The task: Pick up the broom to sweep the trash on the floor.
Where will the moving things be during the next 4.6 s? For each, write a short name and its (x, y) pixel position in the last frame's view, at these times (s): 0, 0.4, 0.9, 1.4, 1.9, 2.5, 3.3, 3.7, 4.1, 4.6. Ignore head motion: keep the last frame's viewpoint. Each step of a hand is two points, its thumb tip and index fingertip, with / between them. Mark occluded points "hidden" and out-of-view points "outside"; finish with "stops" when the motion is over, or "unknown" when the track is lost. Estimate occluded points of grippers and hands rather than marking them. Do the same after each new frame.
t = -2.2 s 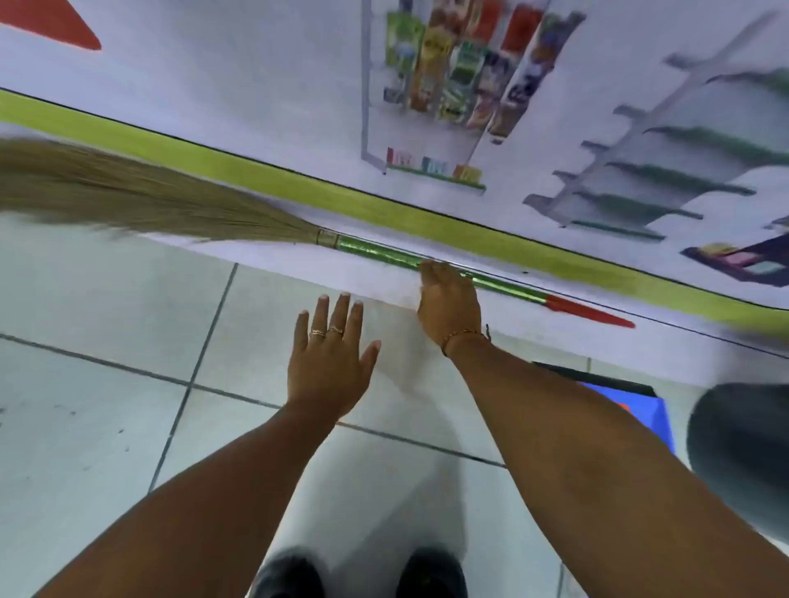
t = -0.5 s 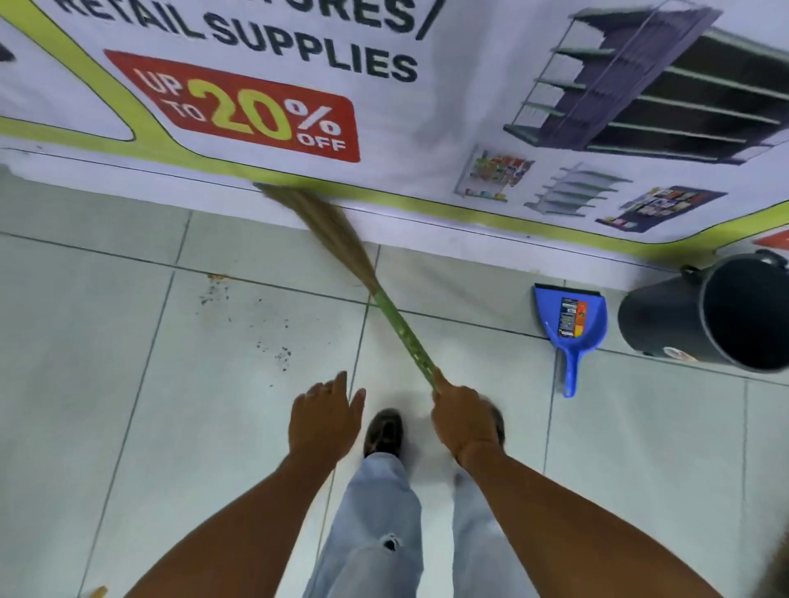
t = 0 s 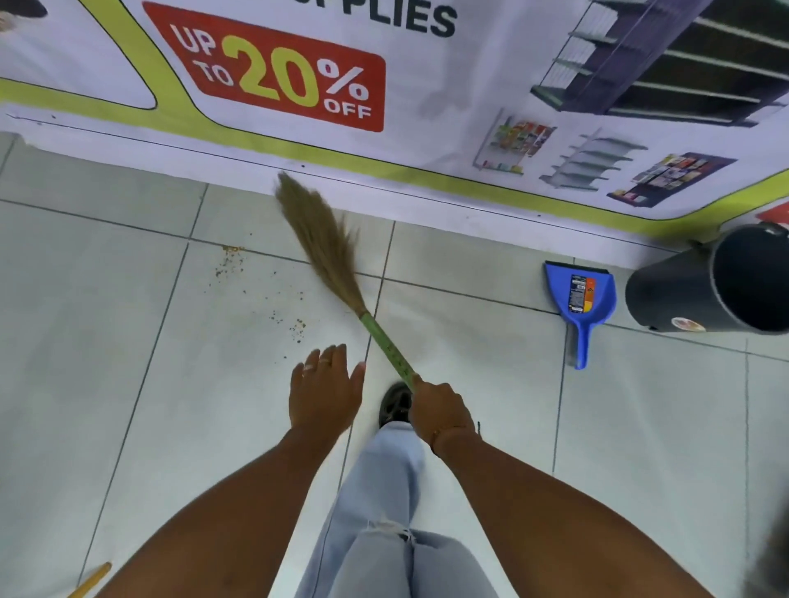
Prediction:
grass broom with green and red handle: (375, 329) (365, 378) (284, 505) (205, 470) (169, 517) (174, 344) (299, 235) (308, 232) (334, 181) (355, 195)
left hand: (361, 366)/(339, 356) (299, 451)/(281, 432) (200, 537)/(195, 522) (88, 550)/(94, 521) (71, 545)/(84, 507) (83, 470)/(99, 443) (246, 278)/(231, 268) (224, 266)/(208, 257) (290, 232)/(270, 229) (320, 199)/(299, 201)
right hand: (423, 393)/(416, 377) (399, 494)/(400, 454) outside/(293, 582) outside/(212, 566) outside (224, 449)/(235, 409) (378, 307)/(369, 279) (374, 277)/(365, 260) (425, 223)/(407, 206) (435, 206)/(411, 199)

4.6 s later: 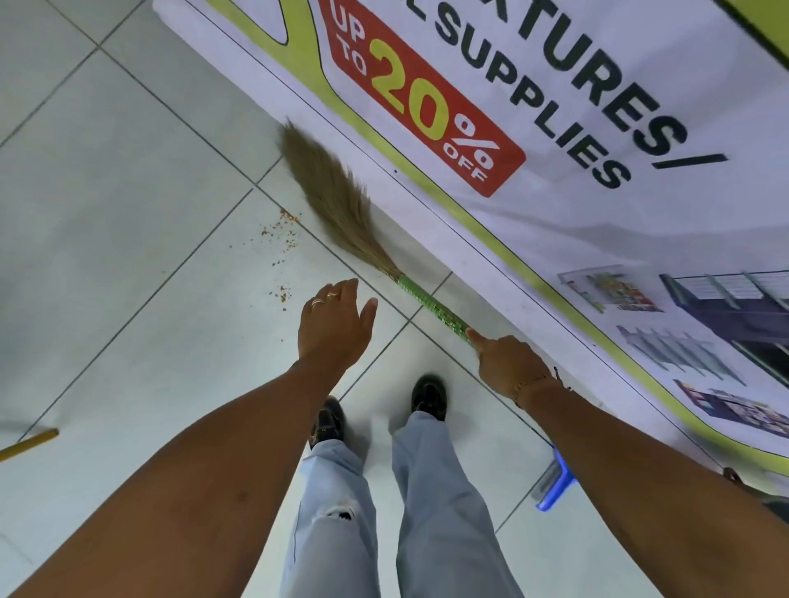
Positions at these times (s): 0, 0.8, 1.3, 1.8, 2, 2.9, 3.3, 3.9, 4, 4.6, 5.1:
grass broom with green and red handle: (413, 289) (381, 332) (332, 365) (250, 458) (231, 533) (76, 488) (36, 448) (64, 408) (46, 419) outside (12, 445)
left hand: (369, 302)/(350, 284) (322, 323)/(306, 302) (262, 381)/(259, 351) (182, 465)/(186, 428) (126, 511)/(137, 469) outside outside outside outside outside outside
right hand: (483, 353)/(465, 323) (446, 405)/(431, 375) (324, 475)/(339, 435) (219, 593)/(240, 541) outside outside/(21, 569) outside/(3, 513) (28, 489)/(68, 463) (9, 505)/(51, 476) outside outside/(18, 519)

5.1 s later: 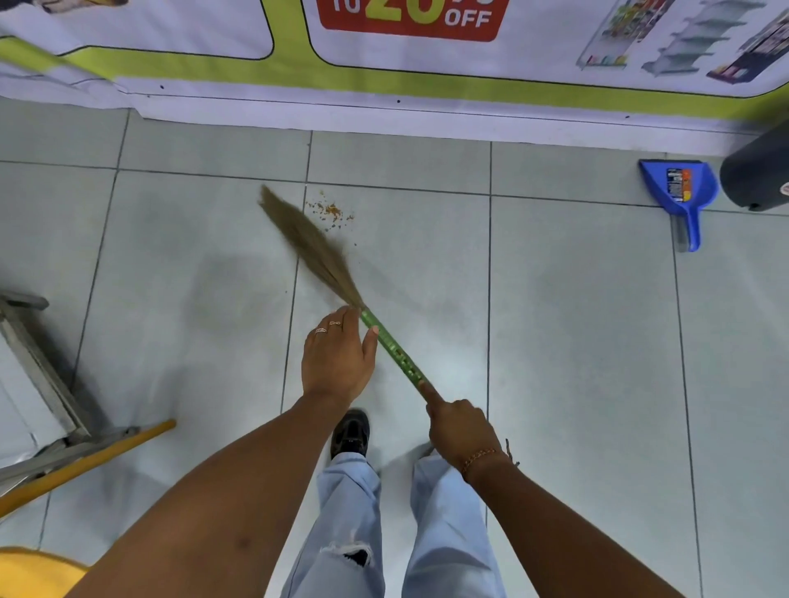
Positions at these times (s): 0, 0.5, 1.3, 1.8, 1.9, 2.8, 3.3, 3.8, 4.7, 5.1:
grass broom with green and red handle: (374, 324) (402, 349) (404, 343) (328, 346) (319, 335) (328, 281) (398, 130) (451, 131) (474, 160) (464, 149)
orange-brown trash crumbs: (329, 212) (329, 212) (329, 212) (329, 212) (290, 210) (276, 198) (337, 129) (343, 154) (325, 219) (325, 219)
left hand: (372, 332)/(353, 320) (368, 349)/(353, 332) (337, 345)/(321, 330) (292, 342)/(277, 327) (288, 342)/(272, 326) (294, 312)/(277, 295) (367, 187)/(347, 196) (425, 123)/(403, 131) (415, 144)/(393, 147) (436, 136)/(411, 145)
right hand: (435, 411)/(417, 375) (458, 418)/(441, 392) (424, 427)/(409, 414) (333, 410)/(326, 410) (324, 405)/(321, 394) (348, 355)/(351, 334) (461, 176)/(449, 161) (531, 135)/(509, 134) (566, 172)/(540, 166) (571, 205)/(548, 173)

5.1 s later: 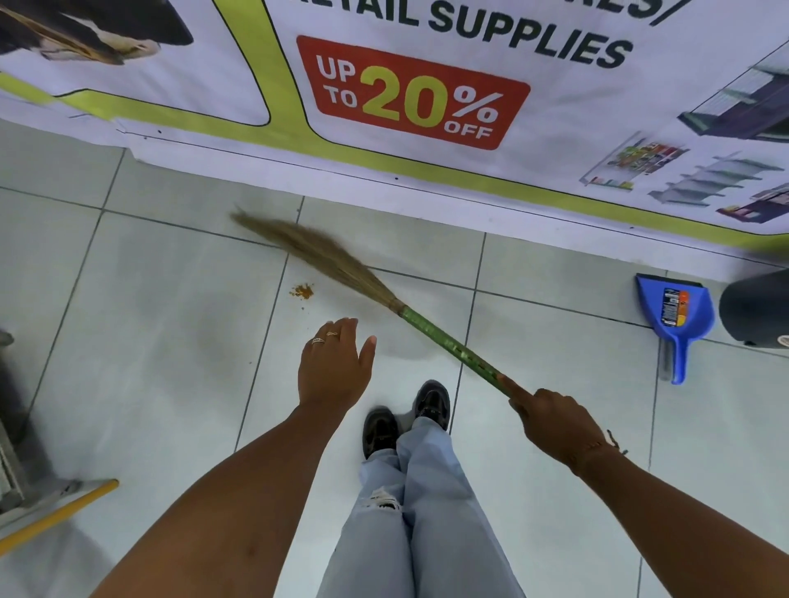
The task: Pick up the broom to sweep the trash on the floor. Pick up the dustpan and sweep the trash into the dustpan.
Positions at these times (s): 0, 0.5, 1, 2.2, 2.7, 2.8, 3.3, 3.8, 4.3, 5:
grass broom with green and red handle: (417, 321) (459, 301) (760, 305) (722, 320) (786, 329) (781, 338) (682, 399) (416, 319) (372, 346) (383, 338)
blue plastic dustpan: (676, 313) (676, 313) (676, 313) (680, 315) (731, 366) (732, 375) (611, 430) (341, 404) (291, 376) (292, 360)
left hand: (370, 341)/(350, 330) (490, 327)/(466, 313) (750, 357)/(722, 337) (695, 359)/(675, 357) (720, 386)/(706, 382) (722, 394)/(708, 390) (586, 466)/(576, 461) (313, 446)/(305, 445) (272, 421)/(260, 420) (274, 407)/(267, 401)
right hand: (513, 412)/(496, 371) (544, 374)/(542, 365) outside (766, 358)/(765, 362) outside outside (766, 463)/(752, 459) (477, 379)/(487, 380) (396, 396)/(405, 380) (390, 357)/(393, 349)

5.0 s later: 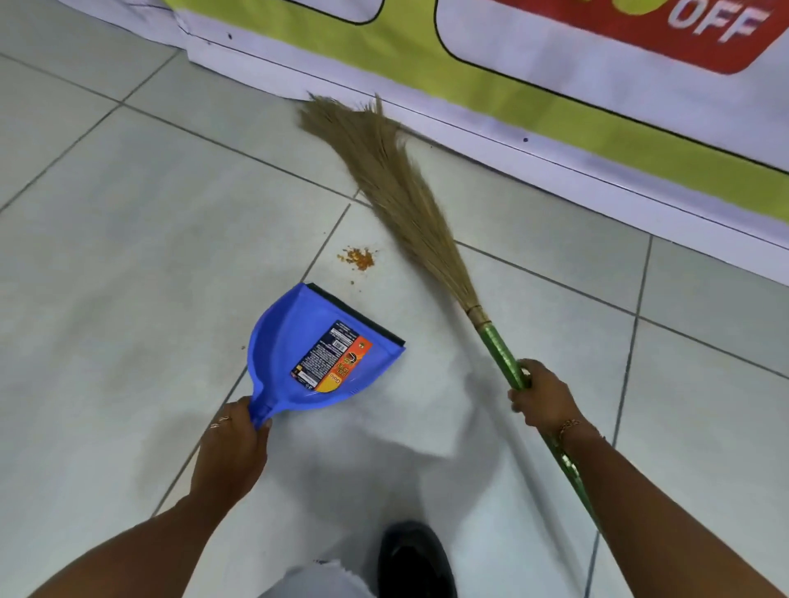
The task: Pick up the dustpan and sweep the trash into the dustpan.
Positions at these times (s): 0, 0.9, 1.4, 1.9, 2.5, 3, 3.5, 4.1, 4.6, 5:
grass broom with green and red handle: (496, 345) (482, 385) (495, 397) (479, 424) (466, 429) (491, 472) (462, 470) (466, 457) (451, 479) (406, 481)
blue plastic dustpan: (317, 354) (299, 357) (297, 358) (289, 358) (283, 345) (280, 344) (247, 355) (244, 358) (232, 357) (223, 366)
orange-brown trash crumbs: (357, 258) (357, 258) (357, 258) (357, 258) (344, 269) (325, 290) (316, 287) (278, 321) (266, 320) (258, 324)
left hand: (260, 431)/(251, 417) (257, 431)/(248, 389) (256, 433)/(249, 388) (249, 429)/(241, 386) (238, 406)/(232, 365) (234, 407)/(231, 365) (198, 425)/(194, 379) (184, 433)/(187, 387) (178, 433)/(179, 387) (173, 440)/(175, 393)
right hand: (506, 384)/(510, 371) (481, 406)/(483, 393) (496, 416)/(500, 417) (488, 437)/(484, 439) (471, 440)/(469, 413) (500, 489)/(492, 451) (469, 483)/(462, 451) (473, 467)/(467, 440) (458, 490)/(445, 460) (415, 488)/(408, 460)

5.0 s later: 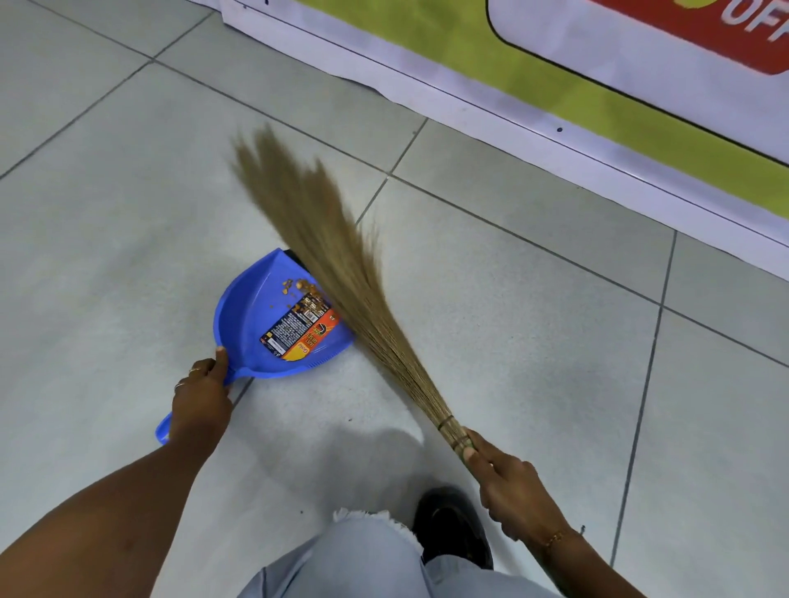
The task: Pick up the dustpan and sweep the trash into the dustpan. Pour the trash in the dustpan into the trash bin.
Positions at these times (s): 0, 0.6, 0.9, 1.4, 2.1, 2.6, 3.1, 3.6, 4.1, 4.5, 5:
grass broom with green and red handle: (460, 441) (476, 473) (514, 451) (482, 486) (451, 466) (554, 333) hidden hidden hidden outside outside
blue plastic dustpan: (280, 321) (252, 338) (253, 342) (221, 370) (245, 358) (301, 288) hidden hidden hidden outside outside
orange-brown trash crumbs: (302, 287) (274, 301) (274, 305) (233, 331) (257, 317) (320, 229) hidden hidden outside outside outside
left hand: (216, 396)/(217, 351) (190, 426)/(190, 376) (188, 434)/(185, 388) (156, 470)/(158, 413) (193, 457)/(188, 406) (264, 423)/(227, 366) unknown
right hand: (472, 447)/(460, 423) (488, 474)/(473, 448) (522, 456)/(504, 428) (498, 497)/(474, 458) (462, 472)/(446, 437) (563, 358)/(562, 299) unknown

